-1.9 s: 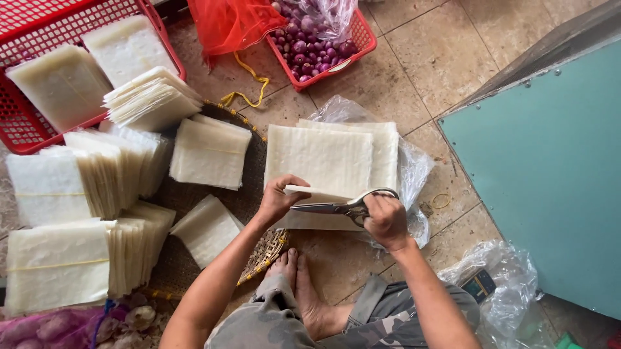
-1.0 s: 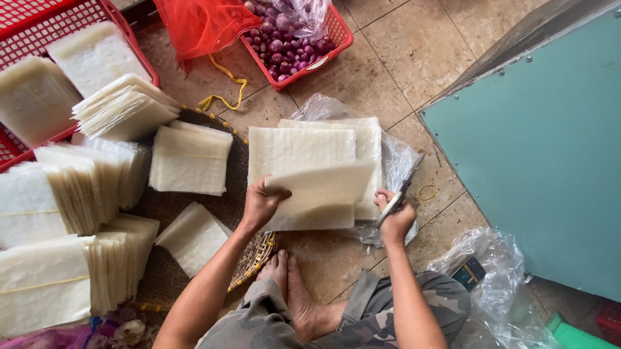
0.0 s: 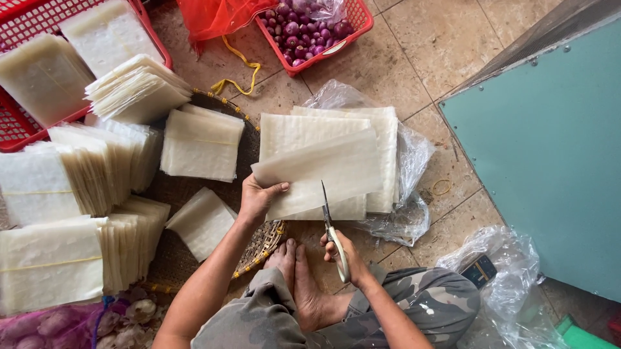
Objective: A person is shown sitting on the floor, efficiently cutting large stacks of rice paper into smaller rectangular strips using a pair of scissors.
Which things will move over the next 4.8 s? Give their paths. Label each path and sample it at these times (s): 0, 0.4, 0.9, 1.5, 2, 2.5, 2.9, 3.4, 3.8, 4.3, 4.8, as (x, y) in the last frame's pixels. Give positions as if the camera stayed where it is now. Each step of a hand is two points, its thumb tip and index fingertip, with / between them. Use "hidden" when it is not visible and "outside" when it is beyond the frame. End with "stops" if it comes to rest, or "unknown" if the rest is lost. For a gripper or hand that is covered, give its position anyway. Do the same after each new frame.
scissors with pale handles: (330, 231) (330, 231) (328, 220) (322, 208) (319, 193) (366, 185) (356, 178) (355, 178) (363, 174) (377, 175) (364, 177)
rice paper strip stack: (316, 173) (319, 173) (318, 178) (307, 185) (285, 188) (302, 188) (328, 182) (329, 188) (213, 234) (214, 241) (214, 241)
rice paper sheet stack: (296, 134) (296, 134) (296, 134) (296, 134) (296, 134) (296, 134) (296, 134) (296, 134) (296, 134) (296, 134) (298, 166)
left hand: (286, 187)/(280, 179) (287, 187)/(280, 177) (294, 189)/(282, 179) (287, 193)/(274, 184) (281, 192)/(268, 183) (297, 188)/(283, 185) (329, 191)/(307, 166) (322, 192)/(307, 183) (204, 240)/(190, 234) (210, 222)/(189, 214) (284, 192)/(275, 168)
right hand: (326, 243)/(321, 242) (326, 244)/(323, 250) (321, 225)/(323, 242) (318, 209)/(316, 232) (319, 181)/(309, 213) (346, 196)/(352, 202) (344, 195)/(357, 196) (342, 197)/(357, 194) (344, 195)/(358, 183) (360, 191)/(374, 187) (361, 189)/(365, 191)

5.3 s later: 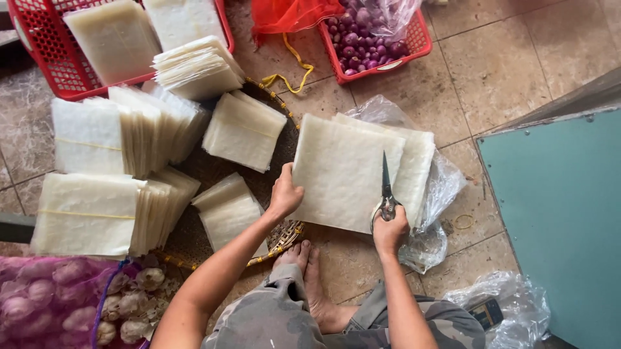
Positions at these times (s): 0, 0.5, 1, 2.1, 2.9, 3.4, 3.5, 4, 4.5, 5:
scissors with pale handles: (386, 195) (387, 194) (387, 193) (387, 272) (337, 265) (339, 252) (340, 254) (342, 251) stops
rice paper sheet stack: (346, 174) (344, 175) (347, 173) (337, 156) (340, 169) (349, 174) (349, 172) (352, 172) (353, 171) (353, 178)
left hand: (298, 191)/(297, 166) (306, 194)/(285, 163) (316, 202)/(302, 169) (302, 179)/(302, 165) (298, 187)/(297, 169) (304, 194)/(305, 179) (304, 193)/(304, 178) (308, 194)/(307, 178) (308, 194)/(308, 178) (307, 200)/(308, 185)
right hand: (383, 209)/(386, 210) (381, 208)/(386, 209) (381, 207)/(386, 206) (384, 280)/(375, 285) (339, 273)/(321, 278) (340, 260)/(323, 264) (343, 262)/(324, 265) (344, 260)/(326, 263) (336, 261)/(329, 269) (340, 257)/(330, 272)

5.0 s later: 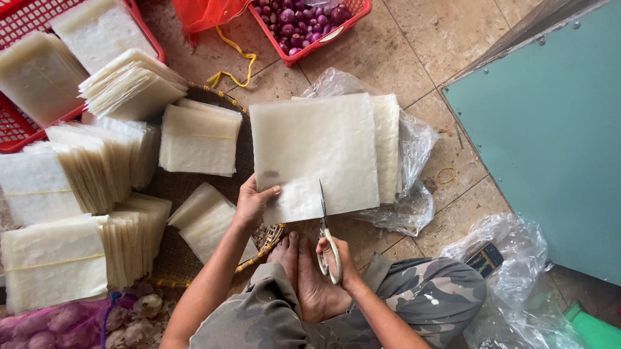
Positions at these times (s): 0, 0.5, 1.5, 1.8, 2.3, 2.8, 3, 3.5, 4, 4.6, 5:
scissors with pale handles: (326, 231) (327, 219) (325, 208) (325, 201) (323, 201) (324, 182) (326, 172) (327, 163) (342, 163) (366, 184) (358, 235)
rice paper sheet stack: (314, 158) (317, 165) (312, 165) (310, 171) (308, 171) (295, 167) (292, 168) (291, 171) (301, 180) (320, 177) (290, 155)
left hand: (278, 191)/(276, 176) (283, 193)/(277, 181) (279, 192)/(273, 181) (280, 196)/(275, 185) (280, 195)/(274, 184) (280, 191)/(274, 180) (280, 193)/(275, 182) (282, 195)/(276, 184) (284, 201)/(280, 189) (293, 206)/(285, 200) (262, 183)/(260, 172)
right hand: (323, 240)/(319, 256) (327, 221)/(315, 236) (336, 204)/(312, 230) (323, 194)/(306, 206) (320, 202)/(315, 233) (323, 183)/(318, 204) (318, 158)/(304, 169) (325, 157)/(319, 176) (309, 181)/(319, 169) (329, 190)/(344, 190) (363, 232)/(341, 241)

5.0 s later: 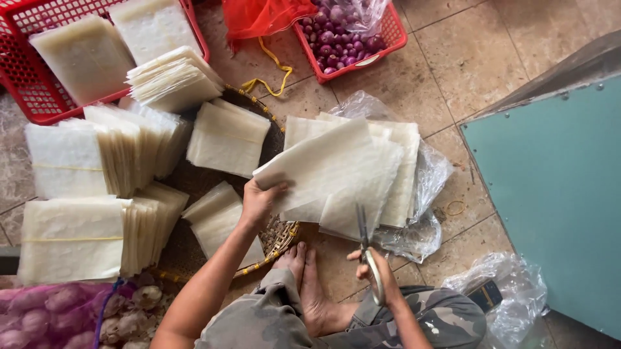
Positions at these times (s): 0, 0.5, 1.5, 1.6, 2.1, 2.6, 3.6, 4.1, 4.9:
scissors with pale handles: (367, 252) (342, 240) (341, 238) (342, 238) (339, 240) (339, 232) (335, 215) (401, 219) (372, 212)
rice paper sheet stack: (315, 165) (338, 179) (343, 181) (344, 182) (340, 186) (332, 192) (306, 198) (358, 201) (350, 205)
left hand: (285, 187)/(284, 177) (297, 196)/(298, 184) (307, 196)/(301, 190) (306, 197)/(301, 190) (301, 199)/(296, 191) (301, 204)/(293, 196) (296, 206)/(286, 197) (345, 208)/(336, 198) (328, 187)/(334, 180)
right hand: (373, 249)/(350, 256) (337, 257)/(333, 249) (335, 249)/(331, 250) (334, 246)/(334, 256) (332, 245)/(331, 257) (331, 235)/(332, 252) (334, 215)/(327, 240) (379, 223)/(385, 227) (357, 218)/(367, 223)

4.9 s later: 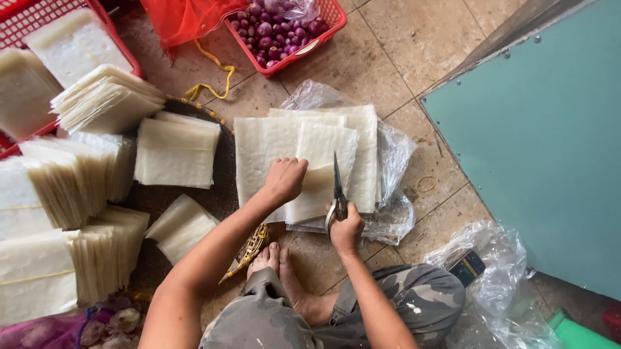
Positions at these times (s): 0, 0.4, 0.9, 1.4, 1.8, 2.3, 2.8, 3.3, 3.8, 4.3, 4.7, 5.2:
scissors with pale handles: (339, 196) (370, 208) (369, 198) (361, 185) (371, 187) (380, 184) (348, 203) (411, 207) (413, 205) (323, 240) (319, 227) (316, 222)
rice paper sheet stack: (310, 194) (211, 215) (183, 253) (178, 248) stops
rice paper strip stack: (326, 153) (326, 153) (326, 153) (326, 153) (326, 178) (326, 172) (294, 189) (315, 194) (303, 169) (296, 166) (298, 173) (299, 182)
left hand: (296, 178)/(300, 170) (214, 221)/(211, 211) (179, 257)/(174, 242) (289, 225)/(280, 193) (311, 212)/(302, 192) (303, 203)/(289, 181) (288, 187)/(286, 177) (288, 190)/(281, 185) (281, 181)/(276, 177) (268, 180)/(261, 173) (278, 186)/(267, 178) (279, 194)/(267, 186)
right hand: (325, 205)/(335, 208) (354, 208)/(358, 203) (353, 197)/(361, 193) (350, 197)/(359, 202) (350, 201)/(362, 200) (376, 190)/(382, 197) (353, 195)/(354, 192) (393, 200)/(384, 196) (397, 205)/(388, 211) (322, 249)/(312, 247) (310, 235)/(312, 242) (309, 226)/(307, 239)

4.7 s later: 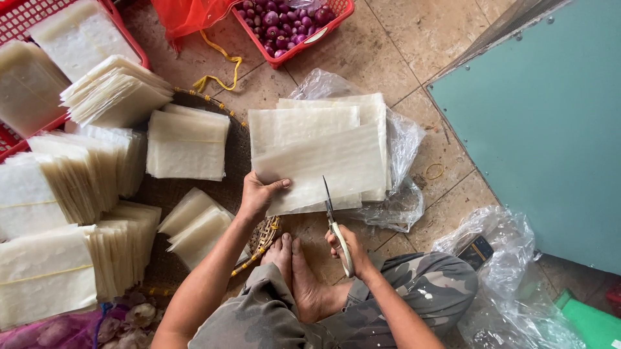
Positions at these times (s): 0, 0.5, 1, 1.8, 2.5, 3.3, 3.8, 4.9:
scissors with pale handles: (333, 224) (330, 219) (327, 209) (323, 198) (324, 186) (362, 169) (362, 170) (368, 170)
rice paper strip stack: (318, 169) (318, 178) (312, 180) (296, 184) (289, 188) (330, 178) (332, 180) (206, 247)
left hand: (292, 183)/(280, 176) (292, 191)/(279, 183) (292, 194)/(279, 185) (286, 193)/(274, 182) (288, 194)/(275, 185) (330, 183)/(304, 163) (327, 187)/(312, 173) (204, 257)/(162, 256)
right hand: (324, 232)/(325, 239) (322, 223)/(320, 236) (324, 208)/(315, 228) (325, 196)/(314, 223) (324, 179)/(320, 207) (349, 187)/(361, 188) (345, 189)/(358, 189) (350, 184)/(366, 185)

